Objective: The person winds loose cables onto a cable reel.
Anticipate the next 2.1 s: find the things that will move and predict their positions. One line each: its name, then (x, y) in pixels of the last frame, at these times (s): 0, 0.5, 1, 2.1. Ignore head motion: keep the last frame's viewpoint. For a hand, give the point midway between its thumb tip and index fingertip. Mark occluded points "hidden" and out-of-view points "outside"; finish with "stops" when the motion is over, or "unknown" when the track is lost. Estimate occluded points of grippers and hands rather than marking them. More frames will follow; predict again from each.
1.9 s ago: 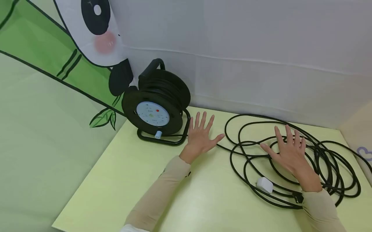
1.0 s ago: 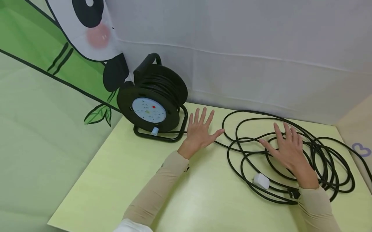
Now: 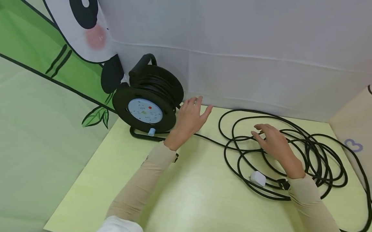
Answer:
left hand: (201, 103) (195, 96) (188, 90) (144, 62)
right hand: (247, 130) (234, 138) (225, 144) (224, 151)

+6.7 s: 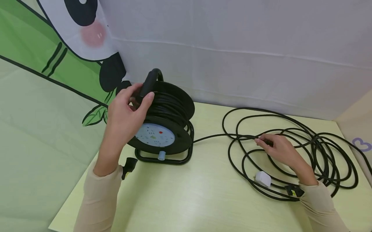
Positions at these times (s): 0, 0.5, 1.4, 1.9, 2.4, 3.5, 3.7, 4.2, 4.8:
left hand: (144, 90) (136, 109) (150, 140) (151, 149) (158, 159) (151, 157) (149, 156) (143, 153) (139, 151)
right hand: (250, 141) (250, 142) (250, 144) (250, 144) (251, 145) (262, 151) (263, 152) (267, 153) (266, 152)

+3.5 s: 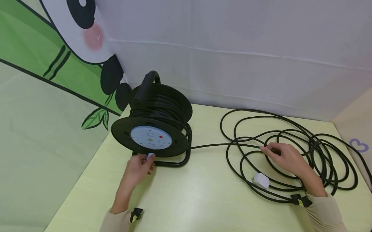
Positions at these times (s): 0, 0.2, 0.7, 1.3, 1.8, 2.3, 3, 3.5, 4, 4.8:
left hand: (149, 160) (147, 159) (140, 156) (137, 154) (128, 148) (126, 146) (119, 141) (118, 136) (117, 132) (128, 125)
right hand: (260, 153) (260, 154) (264, 154) (264, 154) (263, 154) (262, 154) (266, 155) (266, 155) (262, 154) (245, 156)

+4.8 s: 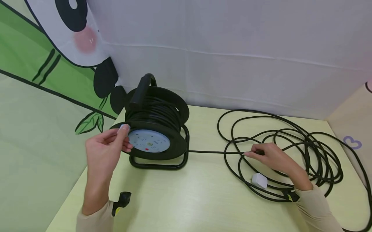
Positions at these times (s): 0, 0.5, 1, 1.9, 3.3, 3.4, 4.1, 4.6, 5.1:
left hand: (124, 130) (134, 129) (147, 133) (165, 139) (185, 154) (184, 155) (178, 160) (171, 163) (163, 163)
right hand: (243, 156) (236, 157) (233, 156) (226, 155) (247, 148) (249, 148) (255, 145) (266, 144) (279, 146)

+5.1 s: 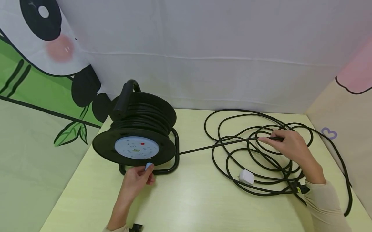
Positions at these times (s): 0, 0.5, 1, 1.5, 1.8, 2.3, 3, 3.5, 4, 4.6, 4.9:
left hand: (150, 169) (142, 169) (131, 166) (117, 162) (112, 160) (106, 156) (100, 148) (102, 143) (110, 138) (124, 138) (130, 137)
right hand: (262, 143) (269, 143) (291, 140) (292, 144) (283, 146) (273, 147) (257, 145) (250, 145) (243, 147) (236, 149) (233, 149)

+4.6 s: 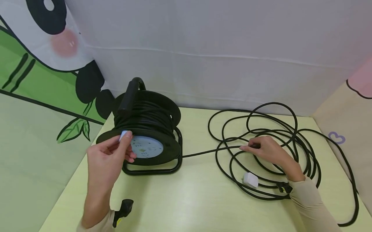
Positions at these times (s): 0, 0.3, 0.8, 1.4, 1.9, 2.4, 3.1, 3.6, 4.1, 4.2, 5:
left hand: (128, 137) (134, 136) (150, 140) (166, 149) (173, 155) (175, 157) (172, 163) (158, 169) (142, 169) (138, 168) (112, 159)
right hand: (241, 151) (238, 151) (233, 151) (230, 149) (237, 144) (247, 138) (267, 132) (275, 134) (285, 133) (287, 133) (296, 135)

